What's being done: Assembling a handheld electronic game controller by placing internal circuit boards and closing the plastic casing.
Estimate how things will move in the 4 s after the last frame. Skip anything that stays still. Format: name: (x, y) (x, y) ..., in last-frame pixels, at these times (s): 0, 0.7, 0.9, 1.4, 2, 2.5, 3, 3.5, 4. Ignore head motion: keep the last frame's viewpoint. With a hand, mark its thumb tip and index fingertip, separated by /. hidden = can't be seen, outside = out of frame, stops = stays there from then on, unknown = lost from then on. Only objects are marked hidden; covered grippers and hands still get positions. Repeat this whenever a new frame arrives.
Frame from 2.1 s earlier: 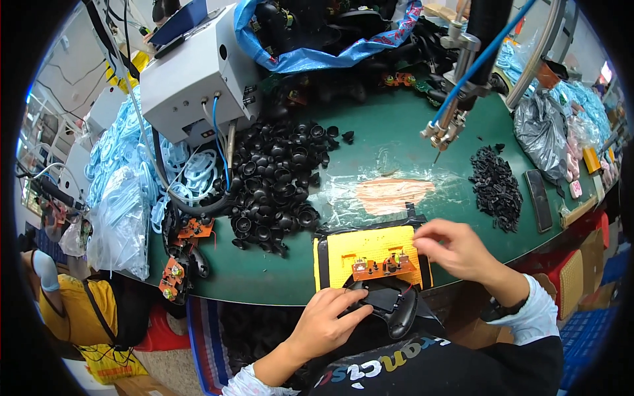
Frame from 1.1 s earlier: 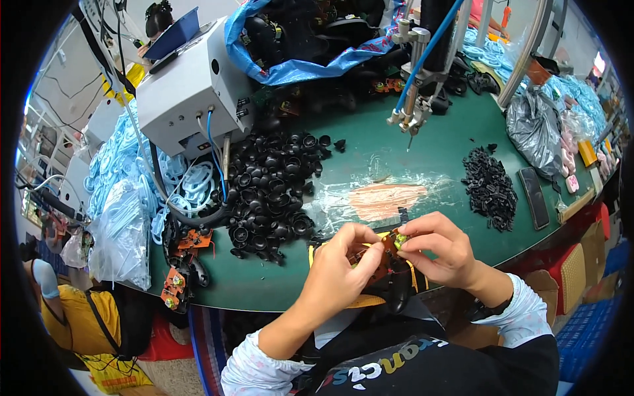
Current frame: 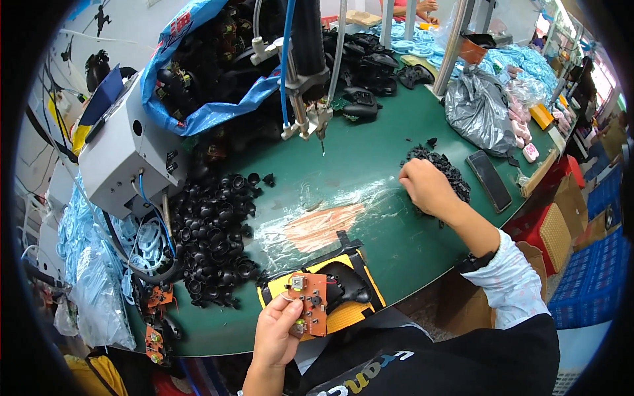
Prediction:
orange circuit board: (308, 304) (327, 293) (330, 293) (336, 288) (310, 289) (318, 299) (329, 276) (352, 258) (348, 268)
black controller back shell: (342, 287) hidden hidden hidden hidden hidden (343, 304) (347, 294) (345, 295)
small black plastic piece: hidden (350, 292) (351, 295) (357, 287) (332, 292) hidden hidden hidden hidden
left hand: (296, 302)/(306, 291) (326, 296)/(326, 278) (329, 298)/(326, 278) (335, 291)/(332, 273) (311, 292)/(308, 275) (317, 295)/(322, 282) (334, 332)/(314, 281) (335, 323)/(328, 310) (324, 311)/(320, 307)
right hand: (402, 184)/(405, 182) (352, 295)/(354, 281) (356, 298)/(354, 286) (362, 292)/(361, 283) (337, 302)/(331, 289) (336, 312)/(306, 274) (343, 257)/(333, 239) (369, 243)/(364, 229) (369, 263)/(367, 246)

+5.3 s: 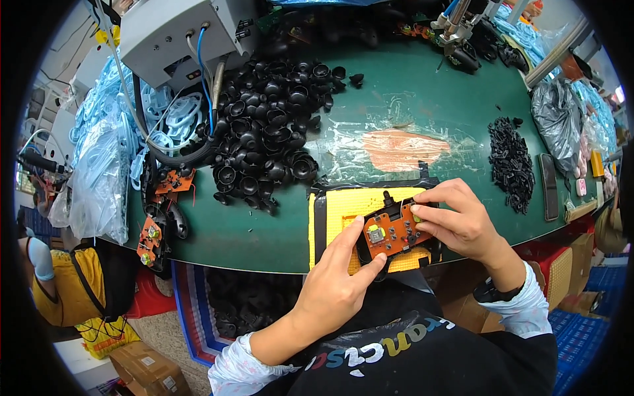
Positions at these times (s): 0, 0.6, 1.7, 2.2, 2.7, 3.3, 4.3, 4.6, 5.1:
black thumbstick cap: hidden hidden hidden hidden hidden (254, 208) (374, 222) (377, 228) (378, 229)
black thumbstick cap: hidden hidden hidden hidden hidden (326, 177) (427, 185) (423, 220) (422, 220)
left hand: (365, 272)/(380, 255) (371, 274)/(385, 255) (374, 274)/(380, 251) (380, 275)/(382, 252) (272, 223)/(267, 221) (261, 215)/(256, 221) (376, 236)/(374, 215) (376, 245)/(377, 226) (376, 245)/(376, 226)
right hand: (422, 227)/(418, 209) (419, 227)/(416, 210) (429, 256)/(425, 245) (412, 239)/(410, 230) (318, 178)/(306, 171) (337, 177)/(331, 169) (434, 196)/(434, 185) (426, 236)/(434, 224) (425, 236)/(427, 226)

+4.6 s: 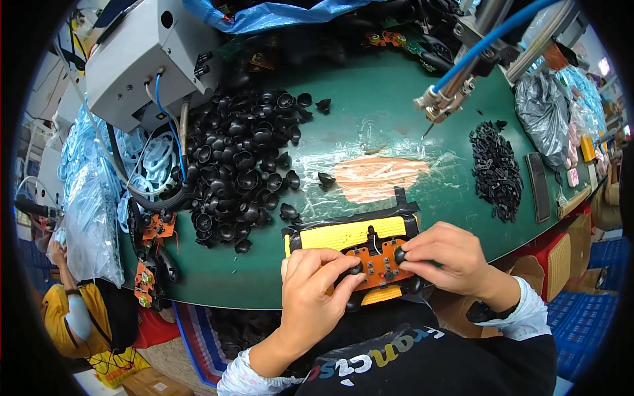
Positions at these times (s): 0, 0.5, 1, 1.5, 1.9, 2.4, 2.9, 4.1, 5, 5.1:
black controller back shell: (380, 273) (380, 273) (380, 273) (380, 273) (380, 273) (380, 273) hidden hidden (382, 302) (381, 302)
black controller front shell: hidden hidden hidden hidden hidden (452, 194) (389, 271) (359, 289) (381, 292) (379, 293)
left hand: (357, 278)/(354, 262) (356, 279)/(353, 263) (352, 276)/(349, 263) (345, 276)/(342, 258) (312, 260)/(309, 242) (367, 269)/(342, 200) (362, 295)/(324, 238) (334, 291)/(326, 265) (372, 302)/(370, 280) (372, 303)/(370, 281)
right hand: (407, 266)/(413, 255) (406, 265)/(407, 257) (401, 263)/(403, 253) (405, 261)/(407, 242) (462, 70)/(458, 64) (483, 179)/(482, 151) (408, 287)/(403, 247) (364, 307)/(367, 278) (385, 307)/(385, 282) (380, 305)/(382, 283)

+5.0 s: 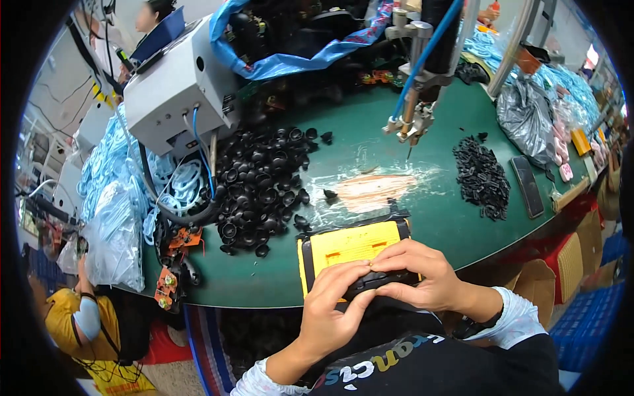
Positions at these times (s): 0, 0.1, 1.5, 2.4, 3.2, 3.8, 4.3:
black controller back shell: (378, 287) (377, 287) (379, 282) (361, 280) (370, 278) (361, 243) (364, 257)
black controller front shell: (376, 279) (375, 280) (377, 274) (358, 271) (369, 273) (361, 234) hidden
left hand: (371, 291)/(367, 268) (371, 291)/(366, 269) (362, 290)/(362, 267) (361, 293)/(342, 262) (361, 297)/(352, 282) (343, 265)/(338, 243) (367, 279)/(382, 247)
right hand: (381, 293)/(378, 268) (378, 292)/(376, 269) (385, 285)/(376, 262) (382, 289)/(367, 257) (380, 283)/(386, 264) (389, 250)/(379, 224) (421, 237)/(412, 222)

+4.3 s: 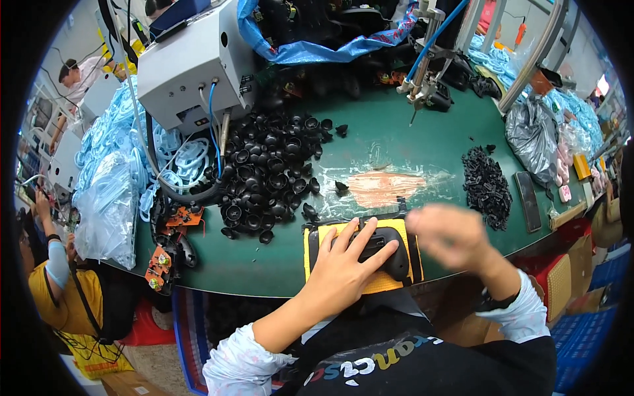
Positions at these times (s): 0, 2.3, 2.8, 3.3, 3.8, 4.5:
electric screwdriver with blue hose: (436, 42) hidden (470, 262) (410, 254) (433, 265) (422, 274)
left hand: (371, 274)/(391, 244) (400, 272)/(398, 257) (378, 281)/(398, 258) (401, 280)/(400, 268) (384, 278)/(403, 254) (387, 277)/(402, 257)

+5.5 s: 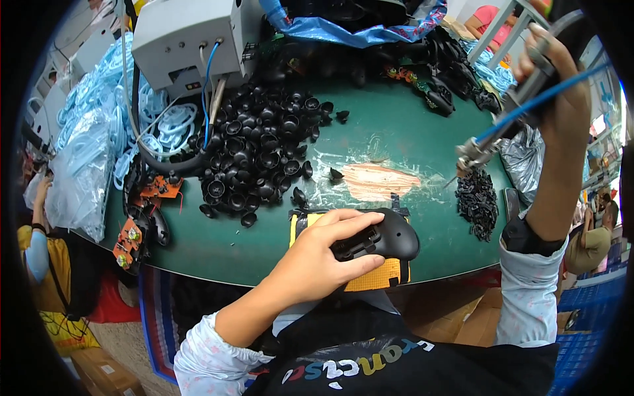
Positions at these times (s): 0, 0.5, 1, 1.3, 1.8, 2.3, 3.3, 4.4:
black controller back shell: (369, 239) (385, 278) (382, 291) (382, 309) (396, 320) (405, 316) (403, 289) (359, 250)
black controller front shell: hidden (399, 285) (396, 298) (397, 314) (407, 329) (414, 326) (404, 296) hidden
electric screwdriver with blue hose: (530, 91) (468, 54) (468, 54) (468, 54) (468, 54) (468, 54) (468, 54) (511, 96)
left hand: (376, 262)/(380, 218) (393, 294)/(384, 234) (395, 301)/(384, 244) (401, 312)/(395, 261) (413, 330)/(413, 278) (413, 329)/(406, 274) (381, 318)/(377, 278) (371, 281)/(396, 254)
right hand: (555, 46)/(526, 34) (395, 283)/(420, 234) (395, 289)/(423, 245) (444, 298)/(427, 251) (470, 315)/(438, 269) (426, 324)/(451, 277) (441, 295)/(440, 255) (547, 63)/(519, 37)

